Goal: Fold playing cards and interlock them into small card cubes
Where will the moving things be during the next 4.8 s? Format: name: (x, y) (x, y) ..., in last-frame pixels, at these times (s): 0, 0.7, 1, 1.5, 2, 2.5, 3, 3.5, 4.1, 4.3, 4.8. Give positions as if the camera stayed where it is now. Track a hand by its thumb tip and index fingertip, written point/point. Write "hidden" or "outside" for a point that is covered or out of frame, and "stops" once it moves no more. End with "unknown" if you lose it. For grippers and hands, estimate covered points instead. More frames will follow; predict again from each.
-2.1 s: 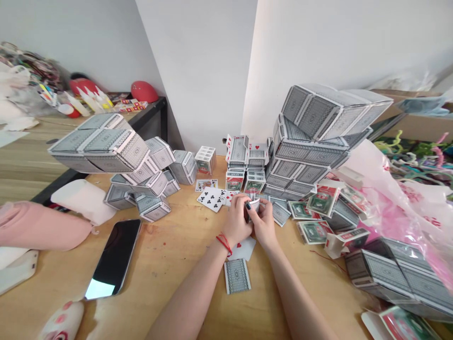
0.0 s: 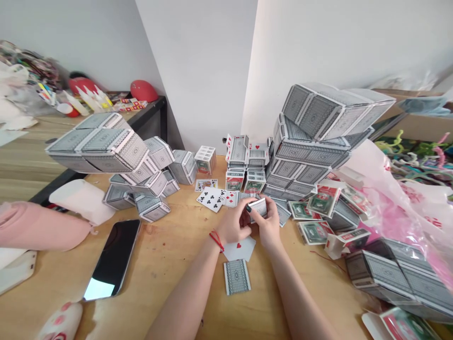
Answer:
folded gray-backed playing cards: (257, 208) (253, 208) (251, 204) (249, 205) (248, 204) (249, 205) (249, 208) (249, 209) (247, 204) stops
left hand: (250, 229)/(257, 202) (245, 207)/(250, 200) (250, 212)/(249, 197) (252, 216)/(251, 197) (246, 214)/(249, 196) (242, 214)/(250, 197) (244, 216)/(254, 200) (244, 217)/(254, 200) (241, 212)/(249, 196) stops

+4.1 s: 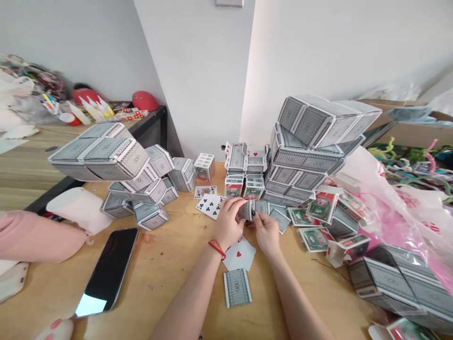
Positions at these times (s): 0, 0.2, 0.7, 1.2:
left hand: (241, 219)/(249, 202) (238, 216)/(246, 200) (240, 218)/(247, 202) (242, 212)/(239, 198)

